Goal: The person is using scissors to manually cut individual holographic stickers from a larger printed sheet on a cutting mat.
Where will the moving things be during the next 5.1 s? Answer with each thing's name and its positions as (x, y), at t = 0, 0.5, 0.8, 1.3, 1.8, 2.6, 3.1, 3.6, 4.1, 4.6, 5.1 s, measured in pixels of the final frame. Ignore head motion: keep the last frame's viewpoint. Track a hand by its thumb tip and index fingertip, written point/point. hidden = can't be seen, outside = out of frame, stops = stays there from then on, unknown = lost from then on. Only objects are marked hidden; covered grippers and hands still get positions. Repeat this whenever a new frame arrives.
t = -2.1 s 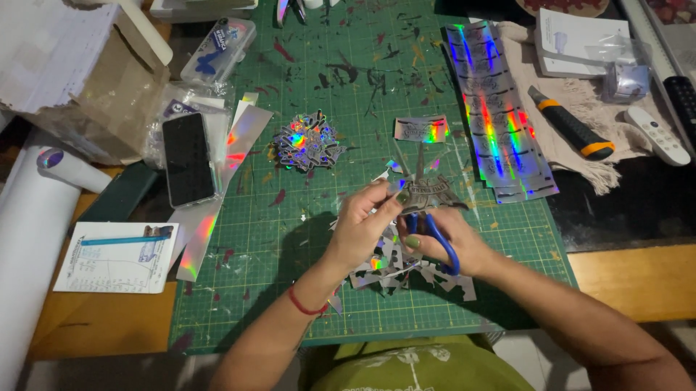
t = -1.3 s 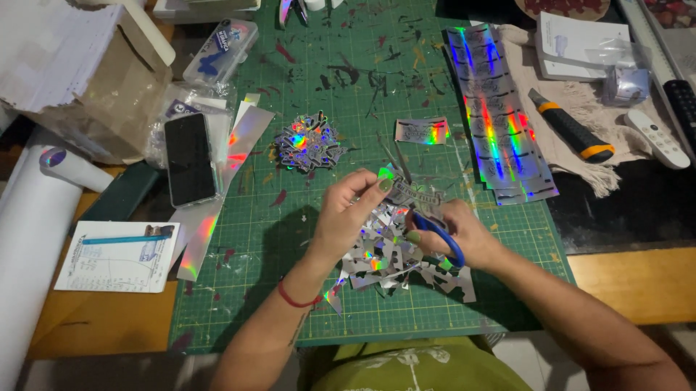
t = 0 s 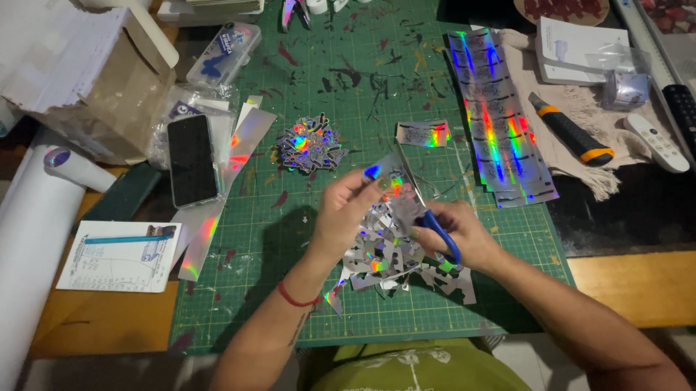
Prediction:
blue-handled scissors: (422, 209) (421, 209) (420, 210) (411, 215) (416, 211) (411, 214) (412, 218) (412, 217) (415, 217) (419, 212) (419, 211)
holographic sticker: (397, 193) (395, 195) (388, 190) (371, 184) (381, 177) (375, 181) (374, 187) (374, 186) (380, 188) (393, 195) (390, 188)
left hand: (385, 183)/(388, 198) (383, 182)/(373, 210) (380, 178)/(371, 202) (372, 176)/(367, 191) (379, 181)/(379, 192) (370, 186)/(369, 194) (370, 191)/(366, 199) (368, 193)/(362, 210) (380, 193)/(377, 207) (387, 200)/(378, 217) (383, 196)/(374, 210)
right hand: (410, 234)/(420, 243) (409, 237)/(416, 242) (410, 240)/(416, 244) (404, 248)/(416, 251) (403, 244)/(410, 245) (405, 248)/(413, 247) (409, 253)/(416, 248) (410, 252)/(417, 248) (408, 253)/(413, 247) (413, 250)/(406, 244) (410, 246)/(414, 243)

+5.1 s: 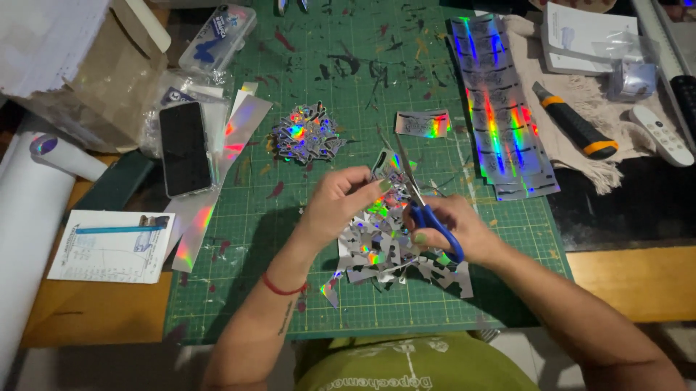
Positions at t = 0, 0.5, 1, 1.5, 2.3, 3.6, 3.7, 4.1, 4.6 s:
holographic sticker: (389, 178) (386, 161) (372, 160) (376, 162) (371, 168) (369, 166) (369, 166) (373, 168) (382, 180)
left hand: (382, 187)/(372, 201) (378, 175)/(380, 155) (370, 164)/(371, 183) (372, 168)/(375, 188) (376, 173)/(374, 193) (377, 174)/(371, 197) (379, 174)/(371, 197) (384, 178)/(377, 200) (399, 182)/(394, 200)
right hand: (409, 238)/(413, 235) (410, 229)/(416, 229) (402, 236)/(408, 234) (405, 235)/(410, 232) (398, 246)/(404, 236) (404, 253)/(409, 242) (404, 252)/(411, 242) (402, 252)/(407, 240) (413, 243)/(403, 233)

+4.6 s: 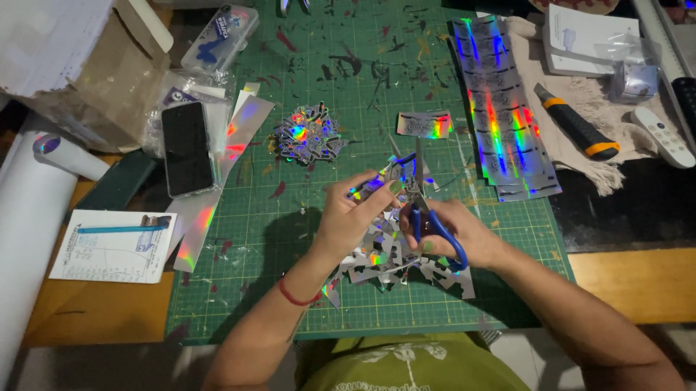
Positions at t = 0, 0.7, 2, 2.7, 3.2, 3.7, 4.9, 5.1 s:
holographic sticker: (383, 181) (387, 184) (399, 200) (398, 206) (396, 203) (393, 204) (382, 198) (383, 200)
left hand: (400, 184)/(395, 201) (390, 182)/(384, 197) (389, 184)/(391, 193) (393, 187)/(394, 193) (389, 185)/(390, 192) (389, 191)/(386, 198) (377, 186)/(379, 193) (382, 186)/(382, 192)
right hand: (413, 245)/(404, 234) (417, 246)/(417, 236) (422, 253)/(408, 245) (418, 248)/(413, 243) (414, 248)/(414, 239) (415, 250)/(419, 240) (411, 251)/(422, 242) (409, 253)/(415, 241)

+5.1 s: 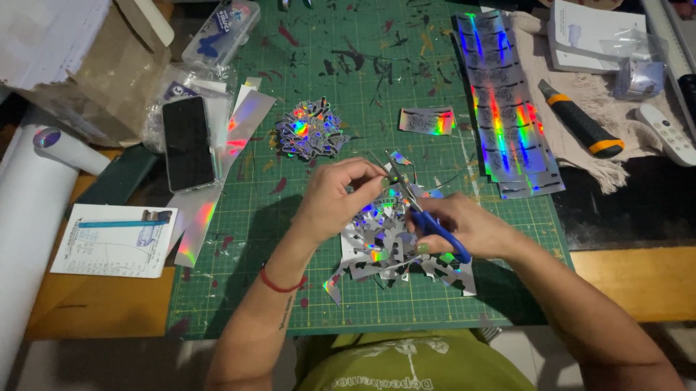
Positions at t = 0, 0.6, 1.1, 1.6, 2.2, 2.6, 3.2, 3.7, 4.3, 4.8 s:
blue-handled scissors: (416, 207) (421, 204) (423, 207) (422, 206) (425, 205) (422, 203) (425, 201) (426, 201) (427, 207) (440, 194)
holographic sticker: (386, 195) (401, 199) (397, 203) (399, 207) (417, 203) (416, 200) (394, 194) (384, 188) (370, 192) (326, 165)
left hand: (385, 181)/(385, 188) (393, 185)/(396, 192) (392, 186)/(391, 193) (394, 188)/(394, 197) (405, 188)/(404, 197) (404, 185)/(403, 194) (391, 176)/(393, 180) (381, 171)/(384, 176) (369, 179)/(371, 181) (321, 150)/(327, 149)
right hand: (411, 249)/(418, 237) (418, 244)/(408, 244) (424, 250)/(416, 239) (419, 249)/(420, 241) (415, 245)/(421, 239) (409, 240)/(417, 235) (412, 239)/(420, 234) (412, 238)/(424, 236) (423, 241)/(435, 237) (423, 227)/(428, 209)

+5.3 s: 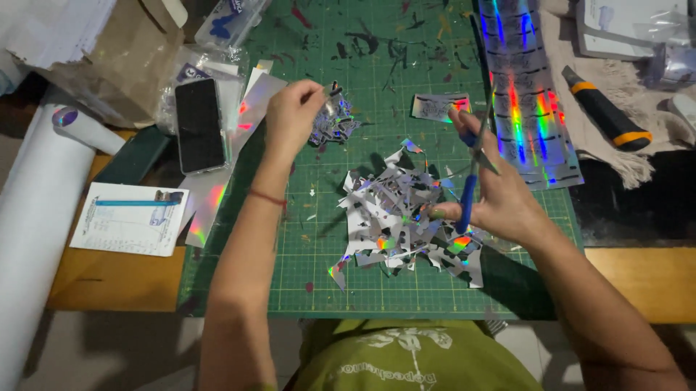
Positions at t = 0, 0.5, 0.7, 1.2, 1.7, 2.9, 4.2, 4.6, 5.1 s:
blue-handled scissors: (476, 161) (572, 127) (611, 124) (620, 115) (614, 115) (468, 164) (423, 194) stops
rectangular holographic sticker piece: (439, 108) (439, 108) (439, 108) (449, 106) (452, 86) (422, 156) (374, 140) stops
left hand: (326, 96)/(328, 98) (322, 94)/(324, 89) (353, 91)/(354, 73) (431, 113)/(428, 91) (430, 90)/(426, 99) (428, 173)/(431, 185) (389, 161)/(373, 180) (388, 161)/(374, 180) (384, 161)/(368, 181)
right hand: (428, 213)/(463, 112) (496, 179)/(556, 76) (540, 162)/(619, 60) (545, 150)/(634, 54) (536, 154)/(623, 56) (435, 186)/(445, 194) (412, 235)/(416, 221) (413, 233)/(412, 217) (415, 239)/(419, 223)

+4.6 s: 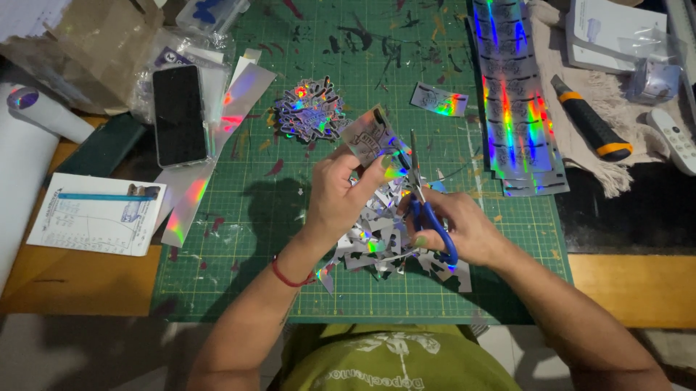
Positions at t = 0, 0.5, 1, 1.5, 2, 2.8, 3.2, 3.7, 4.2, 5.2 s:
rectangular holographic sticker piece: (377, 144) (371, 141) (369, 137) (367, 139) (391, 151) (393, 156) (388, 159) (395, 160) (402, 164) (402, 172)
left hand: (385, 164)/(369, 183) (380, 164)/(362, 183) (378, 159)/(365, 177) (371, 156)/(370, 180) (390, 172)/(384, 195) (398, 175)/(385, 202) (388, 173)/(373, 200) (401, 176)/(380, 205) (403, 178)/(387, 207) (410, 174)/(391, 204)
right hand: (409, 240)/(405, 222) (410, 246)/(413, 228) (411, 238)/(415, 230) (404, 236)/(414, 233) (410, 242)/(413, 227) (410, 238)/(411, 227) (418, 244)/(423, 232) (415, 242)/(416, 231) (418, 244)/(409, 233) (408, 245)/(413, 224)

